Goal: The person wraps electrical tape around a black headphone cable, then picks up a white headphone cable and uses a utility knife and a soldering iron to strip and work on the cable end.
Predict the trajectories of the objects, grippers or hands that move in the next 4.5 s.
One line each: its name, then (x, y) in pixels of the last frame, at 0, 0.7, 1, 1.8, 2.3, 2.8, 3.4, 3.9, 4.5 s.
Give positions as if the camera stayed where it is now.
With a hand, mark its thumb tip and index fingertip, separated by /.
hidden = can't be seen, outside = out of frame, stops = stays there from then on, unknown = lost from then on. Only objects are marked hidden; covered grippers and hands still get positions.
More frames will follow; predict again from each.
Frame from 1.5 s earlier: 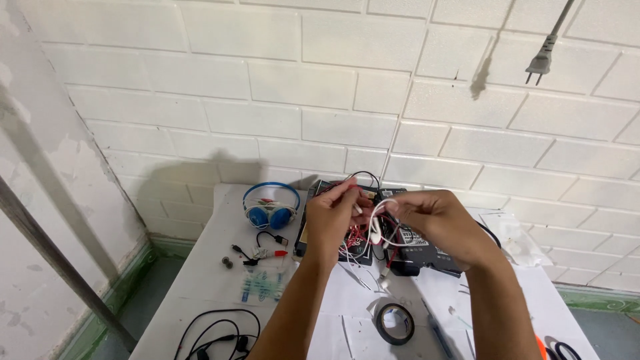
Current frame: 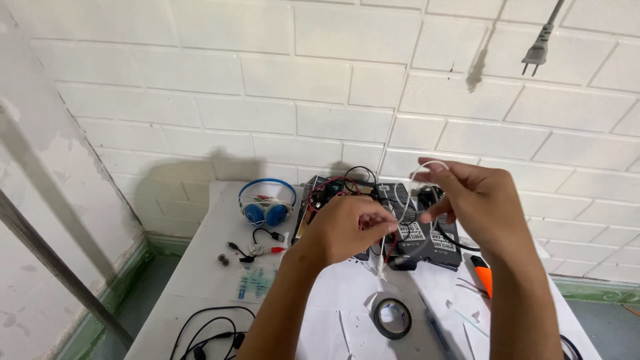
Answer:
white earphone cable: (402, 210) (443, 201) (368, 220) (351, 236) (379, 211) (428, 180) (431, 170) (399, 211) (451, 188)
left hand: (394, 224)/(396, 224) (398, 195)/(399, 203) (375, 179)/(373, 200) (348, 147)/(368, 140) (330, 153)/(321, 186) (442, 219)/(431, 183) (438, 202)/(435, 149) (356, 148)/(361, 140) (280, 139)/(286, 141)
right hand: (433, 166)/(416, 168) (543, 132)/(519, 131) (522, 150)/(510, 137) (359, 258)/(355, 269) (457, 199)/(446, 205) (468, 184)/(461, 175) (442, 179)/(444, 172) (460, 160)/(463, 161) (526, 139)/(548, 143)

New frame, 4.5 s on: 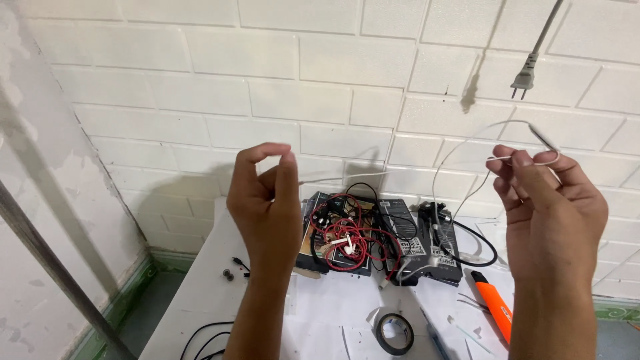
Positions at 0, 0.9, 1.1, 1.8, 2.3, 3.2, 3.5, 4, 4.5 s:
white earphone cable: (445, 205) (403, 230) (383, 215) (326, 194) (326, 195) (382, 230) (384, 240) (387, 244) (398, 233)
left hand: (286, 160)/(292, 161) (392, 190)/(400, 206) (354, 170)/(372, 192) (224, 159)/(264, 178) (226, 157)/(267, 176) (355, 174)/(371, 199) (383, 189)/(379, 224) (379, 180)/(381, 204) (409, 208)/(384, 153)
right hand: (514, 159)/(534, 163) (438, 190)/(429, 199) (428, 212)/(423, 236) (401, 239)/(395, 262) (407, 245)/(411, 267) (411, 308)/(382, 261) (398, 230)/(374, 209) (410, 203)/(392, 210) (431, 185)/(418, 187)

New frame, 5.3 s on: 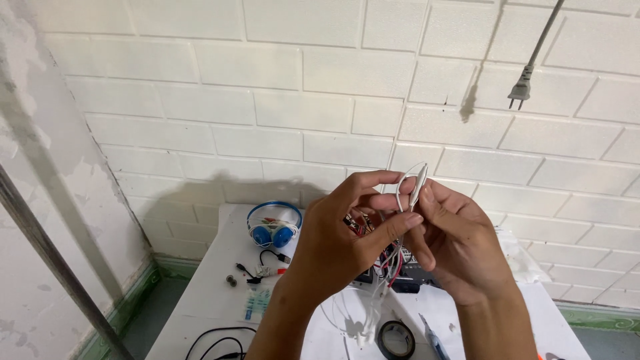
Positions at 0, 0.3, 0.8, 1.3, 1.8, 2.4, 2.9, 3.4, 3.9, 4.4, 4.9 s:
white earphone cable: (395, 235) (395, 236) (400, 201) (435, 213) (430, 221) (364, 220) outside (382, 341) (385, 346) (372, 339) (366, 337)
left hand: (414, 222)/(399, 180) (411, 218)/(396, 177) (392, 208)/(399, 199) (393, 214)/(373, 250) (403, 229)/(351, 247) (353, 202)/(322, 252) outside outside outside outside outside
right hand: (420, 192)/(399, 194) (413, 190)/(393, 195) (437, 178)/(425, 170) (567, 188)/(584, 171) (573, 183)/(588, 173) (518, 276)/(525, 278) outside outside outside outside outside

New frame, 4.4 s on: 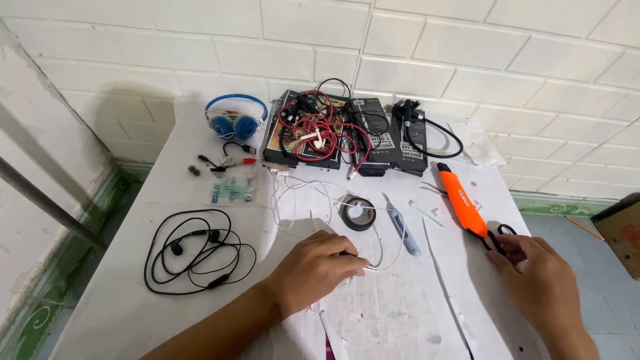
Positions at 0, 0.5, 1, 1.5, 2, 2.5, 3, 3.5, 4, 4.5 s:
orange utility knife: (462, 202) (462, 202) (462, 202) (455, 195) (467, 258) (440, 278) (411, 274) (410, 273) (407, 275) (415, 276)
right hand: (492, 254)/(498, 242) (373, 279)/(370, 273) (395, 248)/(394, 244) (456, 205)/(462, 185) (467, 279)/(457, 234) (444, 293)/(428, 258) (429, 294)/(407, 260) (427, 294)/(406, 261) (421, 287)/(398, 259) (428, 284)/(402, 260)

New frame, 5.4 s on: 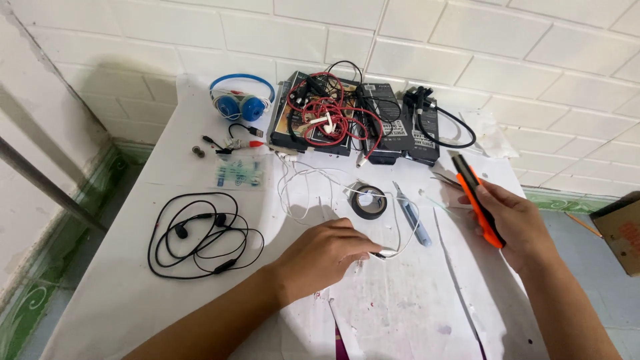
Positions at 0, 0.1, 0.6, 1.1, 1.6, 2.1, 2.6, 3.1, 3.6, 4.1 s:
white earphone cable: (338, 195) (336, 194) (336, 194) (337, 193) (336, 195) (341, 197) (325, 199) (325, 199) (327, 196) (330, 195)
orange utility knife: (477, 200) (481, 200) (486, 191) (465, 188) (474, 199) stops
light blue pen-shaped soldering iron: (412, 217) (412, 217) (412, 217) (412, 217) (412, 217) (412, 217) (406, 205) (445, 179) (435, 192) (423, 204)
left hand: (363, 255)/(381, 250) (366, 256)/(380, 248) (367, 251)/(375, 245) (369, 252)/(376, 245) (372, 257)/(374, 249) (360, 230)/(363, 231) (375, 259)/(371, 252) (375, 258)/(375, 256) (376, 254)/(364, 254) (372, 247)/(369, 247)
right hand: (479, 189)/(466, 182) (481, 189)/(472, 180) (482, 202)/(488, 170) (463, 205)/(472, 174) (411, 248)/(399, 238) (398, 258)/(386, 246) (412, 222)/(405, 212) (446, 190)/(449, 183) (420, 203)/(410, 185) (412, 204)/(397, 211)

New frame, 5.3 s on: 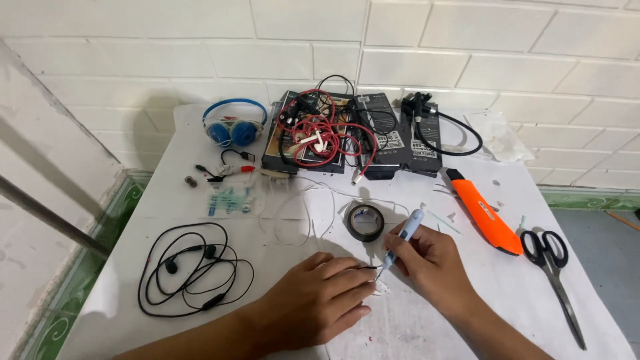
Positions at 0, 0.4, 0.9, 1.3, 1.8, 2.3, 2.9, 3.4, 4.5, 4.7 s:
left hand: (369, 310)/(374, 287) (367, 323)/(373, 284) (367, 325)/(375, 285) (361, 319)/(374, 285) (364, 318)/(379, 292) (363, 315)/(375, 289) (363, 318)/(373, 289) (365, 322)/(373, 290) stops

